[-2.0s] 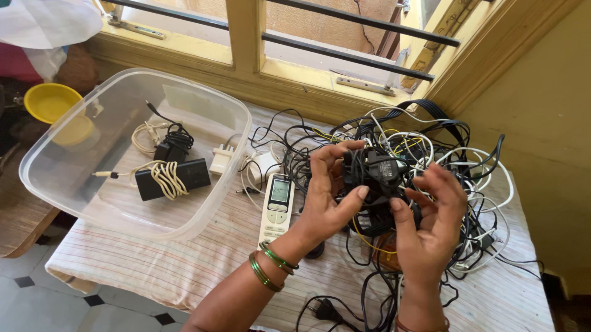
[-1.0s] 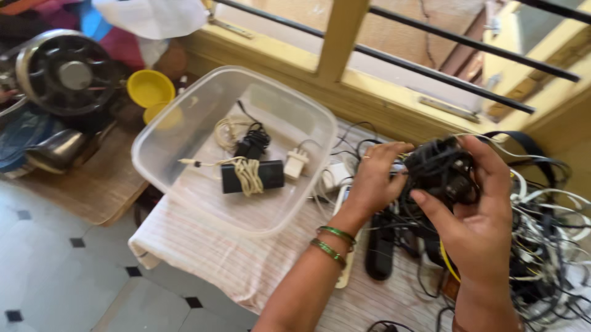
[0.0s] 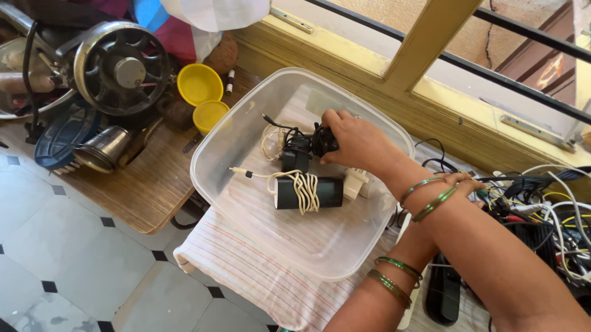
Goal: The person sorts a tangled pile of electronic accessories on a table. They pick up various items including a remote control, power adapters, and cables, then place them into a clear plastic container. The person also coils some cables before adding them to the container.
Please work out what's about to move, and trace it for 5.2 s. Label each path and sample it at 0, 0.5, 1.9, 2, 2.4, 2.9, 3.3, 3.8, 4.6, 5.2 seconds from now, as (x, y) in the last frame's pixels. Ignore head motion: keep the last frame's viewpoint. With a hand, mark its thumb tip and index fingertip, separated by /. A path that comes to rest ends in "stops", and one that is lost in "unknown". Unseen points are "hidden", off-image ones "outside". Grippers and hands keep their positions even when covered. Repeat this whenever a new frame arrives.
black adapter wrapped in its cord: (324, 140) (338, 146) stops
white square USB charger: (404, 206) (404, 206) (463, 207) (462, 204) (458, 206) (565, 246) (554, 277) (560, 271) (325, 209) (344, 215)
left hand: (483, 205)/(481, 188) (462, 195)/(474, 191) (457, 216)/(478, 173) (464, 220)/(473, 179) (459, 191)/(463, 182) (564, 243)/(548, 181) (538, 247)/(546, 219) (468, 239)/(478, 228) (464, 230)/(470, 192) (473, 245)/(478, 210)
right hand: (323, 163)/(327, 126) (464, 193)/(471, 161) (530, 288)/(537, 271) (527, 287)/(534, 271) (526, 287)/(533, 274) (539, 289)/(575, 259) (548, 289)/(568, 261) (564, 281)/(585, 265) (327, 222)/(312, 189) (338, 220)/(338, 198)

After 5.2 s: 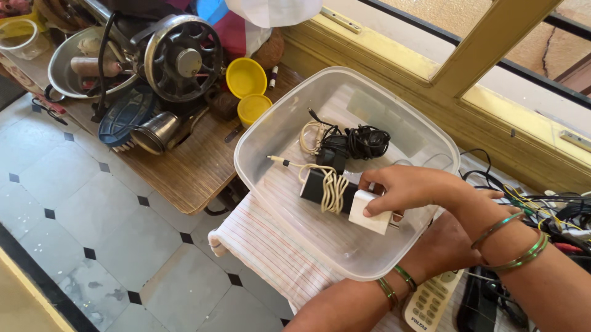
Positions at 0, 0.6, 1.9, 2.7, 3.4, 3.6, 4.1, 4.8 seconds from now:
black adapter wrapped in its cord: (368, 142) (368, 142) (368, 142) (368, 142) (331, 186) (292, 202) (304, 212) (304, 212)
white square USB charger: (371, 212) (351, 237) (339, 233) stops
black power bank wrapped in cream cable: (330, 191) (330, 191) (298, 179) (295, 160) stops
black charger with coiled cord: (333, 152) (333, 152) (333, 152) (333, 152) (333, 152) (333, 152) (340, 172) (335, 188)
left hand: (505, 254)/(513, 220) (497, 236)/(505, 214) (483, 237)/(492, 223) (484, 238)/(481, 237) (495, 237)/(499, 221) (495, 228)/(503, 212) (491, 239)/(497, 224) (484, 242)/(487, 232)
right hand: (365, 217)/(365, 195) (355, 242)/(331, 225) (315, 174)/(275, 179) (356, 132)/(342, 98) (332, 212)/(327, 169) (288, 224)/(284, 177) (357, 183)/(339, 160) (357, 163)/(346, 158)

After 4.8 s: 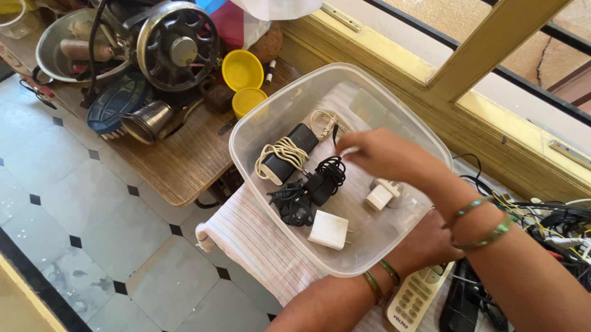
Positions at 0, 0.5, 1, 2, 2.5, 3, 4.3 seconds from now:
small white three-pin plug adapter: (381, 195) (380, 195) (339, 144) (347, 155) stops
white remote control: (417, 291) (417, 291) (417, 291) (417, 291) (419, 281) (542, 265) (493, 251)
left hand: (468, 242)/(472, 232) (475, 237)/(465, 237) (465, 241)/(469, 236) (460, 216)/(472, 211) (465, 221)/(473, 215) (486, 230)/(511, 231) (495, 242)/(511, 238)
right hand: (348, 158)/(338, 153) (391, 203)/(374, 183) (351, 142)/(344, 135) (416, 322)/(429, 282) (414, 320)/(426, 280) (548, 326)/(579, 293) (544, 303)/(547, 266)

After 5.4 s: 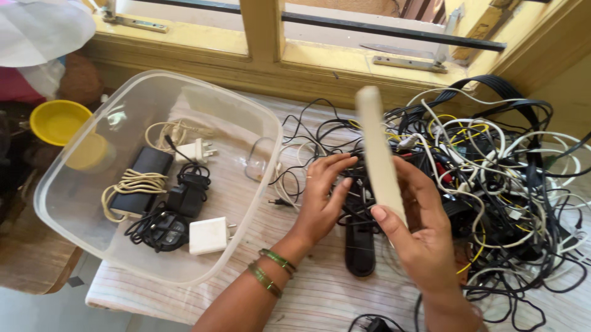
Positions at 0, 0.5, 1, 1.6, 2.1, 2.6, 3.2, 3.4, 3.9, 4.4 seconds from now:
white remote control: (380, 161) (230, 132) (226, 150) stops
white USB cable: hidden hidden hidden (379, 210) (453, 195) (433, 182) (502, 192) (398, 207) (397, 177) (412, 187)
left hand: (347, 184)/(352, 163) (359, 202)/(361, 171) (360, 202)/(364, 179) (341, 180)/(350, 166) (369, 214)/(378, 182) (346, 204)/(369, 187) (431, 219)/(448, 197) (444, 228)/(457, 207) (316, 143)/(339, 167) (391, 176)/(391, 168)
right hand: (376, 210)/(396, 161) (239, 149)/(229, 132) (238, 163)/(220, 150) (389, 218)/(390, 199) (473, 205)/(476, 197) (439, 194)/(442, 192) (510, 201)/(504, 190) (446, 218)/(444, 208) (492, 192)/(494, 185) (465, 206)/(452, 197)

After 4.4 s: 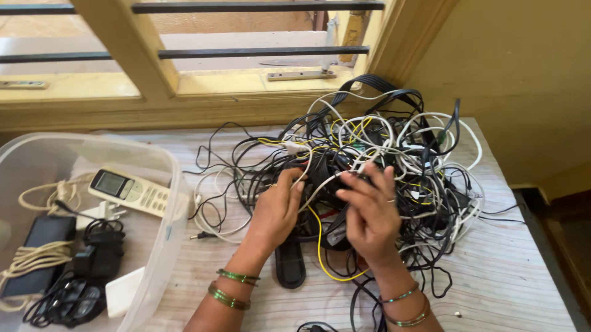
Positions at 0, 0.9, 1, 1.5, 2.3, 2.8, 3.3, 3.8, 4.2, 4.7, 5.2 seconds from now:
white USB cable: (314, 189) (322, 173) (330, 174) (338, 176) (276, 156) (304, 150) (345, 240) (381, 235) (382, 224) (345, 182) (335, 202)
left hand: (297, 183)/(298, 174) (306, 162)/(314, 151) (322, 167)/(326, 150) (330, 186)/(330, 186) (247, 138)/(261, 138) (297, 163)/(307, 160) (360, 250)/(368, 243) (367, 217)/(382, 208) (354, 203)/(358, 197) (301, 167)/(335, 173) (326, 171)/(330, 155)
right hand: (359, 196)/(344, 192) (347, 186)/(346, 171) (349, 187)/(347, 178) (357, 180)/(358, 171) (411, 179)/(444, 150) (414, 171)/(435, 163) (350, 203)/(349, 187) (387, 214)/(382, 180) (373, 204)/(380, 194) (389, 233)/(374, 236) (355, 235)/(349, 243)

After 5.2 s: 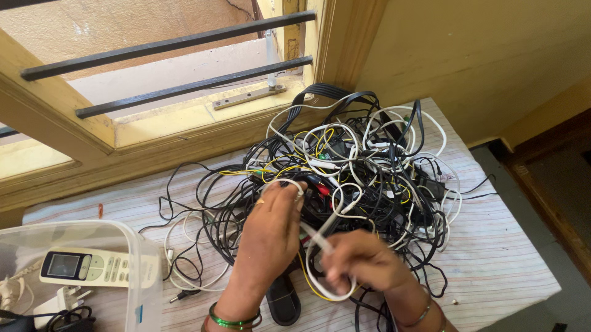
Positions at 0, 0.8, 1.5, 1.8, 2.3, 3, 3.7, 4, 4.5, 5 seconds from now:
white USB cable: (314, 235) (273, 203) (348, 273) (282, 197) (320, 206) (334, 208) (333, 207) (327, 206) (328, 231) (331, 213)
left hand: (298, 203)/(298, 186) (239, 205)/(267, 172) (333, 278)/(360, 288) (278, 206)/(290, 171) (324, 219)/(332, 185) (339, 237)/(346, 189) (334, 220)/(342, 208) (330, 218)/(340, 201) (323, 248)/(336, 238) (326, 218)/(329, 195)
right hand: (342, 267)/(337, 277) (329, 246)/(320, 236) (377, 266)/(372, 243) (301, 261)/(307, 251) (328, 238)/(340, 228) (342, 223)/(353, 202) (336, 225)/(347, 221) (342, 229)/(343, 218) (333, 246)/(331, 205) (337, 225)/(335, 214)

